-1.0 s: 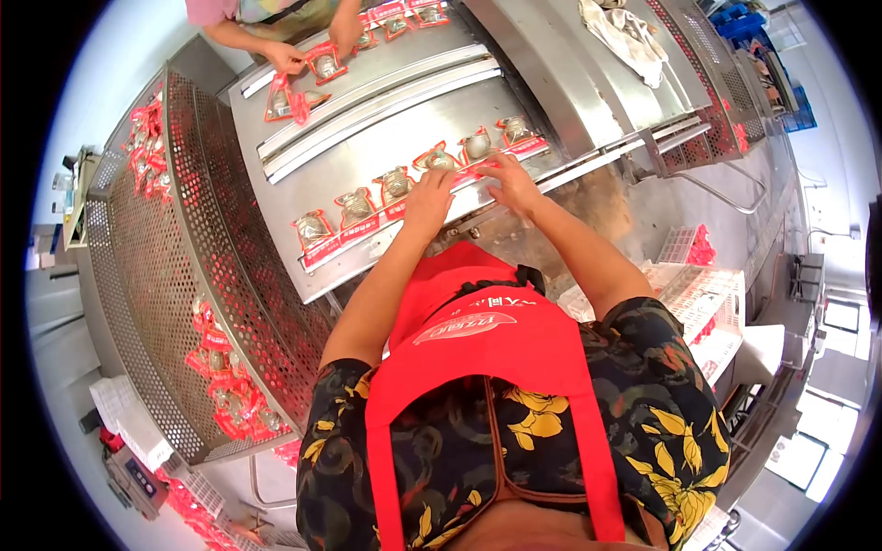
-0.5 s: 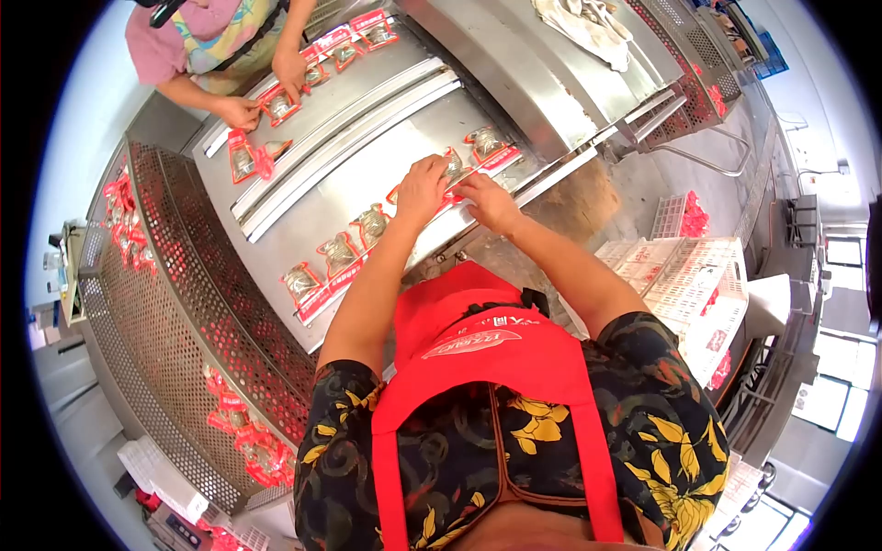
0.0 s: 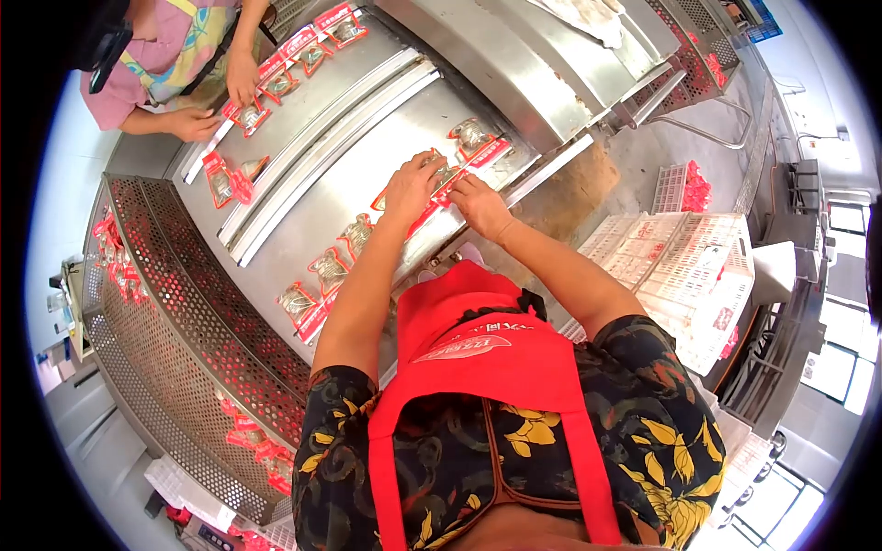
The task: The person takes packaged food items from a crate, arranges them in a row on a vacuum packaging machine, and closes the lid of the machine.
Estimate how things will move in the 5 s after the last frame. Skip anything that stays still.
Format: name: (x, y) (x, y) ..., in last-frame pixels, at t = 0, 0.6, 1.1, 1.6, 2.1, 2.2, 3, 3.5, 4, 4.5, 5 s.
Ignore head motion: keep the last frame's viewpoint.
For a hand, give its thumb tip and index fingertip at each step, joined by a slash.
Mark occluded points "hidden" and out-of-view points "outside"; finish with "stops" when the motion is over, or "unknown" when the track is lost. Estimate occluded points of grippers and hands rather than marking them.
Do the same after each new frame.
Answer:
stainless steel vacuum machine lid: (544, 55) (544, 55) (544, 55) (544, 55) (544, 55) (544, 55) outside stops
left hand: (438, 179)/(443, 161) (366, 293)/(352, 278) (349, 315)/(340, 309) (319, 332)/(316, 331) (344, 360)/(333, 360) (378, 367)/(370, 368) (479, 363)/(475, 364) (478, 357)/(474, 357) (463, 352)/(459, 351) (457, 354)/(451, 351) (459, 343)/(457, 342)
right hand: (461, 207)/(456, 202) (510, 253)/(504, 244) (505, 274)/(499, 270) (542, 273)/(537, 269) (632, 185)/(630, 177) (657, 152)/(659, 137) (671, 84)/(669, 79) stops

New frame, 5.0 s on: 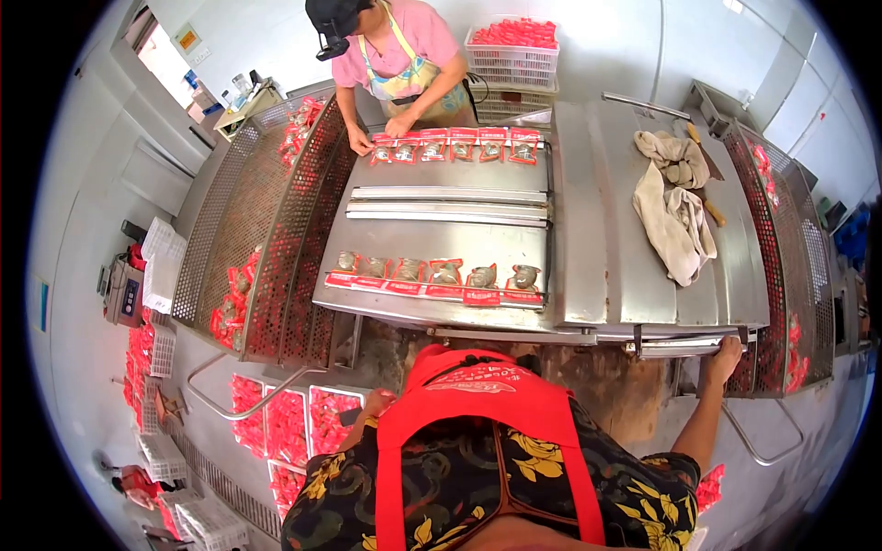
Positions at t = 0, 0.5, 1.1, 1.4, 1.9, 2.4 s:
stainless steel vacuum machine lid: (659, 218) (658, 219) (660, 221) (661, 221) (661, 195) (556, 167)
left hand: (396, 398)/(396, 397) (400, 400)/(400, 400) (404, 402)/(406, 403) (400, 410)/(401, 412) (377, 404)/(381, 407) (300, 304)/(300, 295)
right hand: (720, 347)/(722, 344) (723, 347)/(724, 344) (725, 351)/(727, 343) (729, 348)/(728, 345) (735, 344)/(738, 339) (655, 347)/(658, 339)

